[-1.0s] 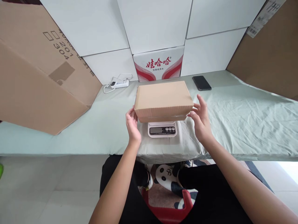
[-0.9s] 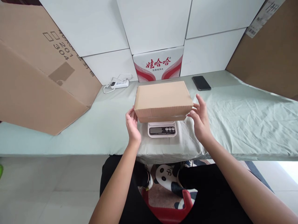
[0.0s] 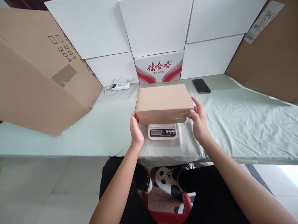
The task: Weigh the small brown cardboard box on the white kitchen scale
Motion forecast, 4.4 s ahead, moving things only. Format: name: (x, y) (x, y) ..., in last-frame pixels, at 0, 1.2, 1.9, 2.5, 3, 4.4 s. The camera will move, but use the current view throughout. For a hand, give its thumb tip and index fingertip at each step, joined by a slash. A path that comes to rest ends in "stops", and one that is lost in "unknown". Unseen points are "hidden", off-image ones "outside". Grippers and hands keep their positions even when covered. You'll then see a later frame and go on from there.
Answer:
small brown cardboard box: (164, 104) (159, 85) (160, 91) (160, 91) (162, 97) (164, 104)
left hand: (131, 115)/(139, 109) (132, 92)/(143, 91) (132, 94)/(142, 92) (134, 93)/(144, 92) (123, 105)/(136, 105) (118, 112)/(134, 112)
right hand: (190, 109)/(190, 97) (173, 97)/(182, 80) (174, 96)/(180, 85) (171, 97)/(180, 84) (178, 109)/(187, 90) (184, 118)/(190, 103)

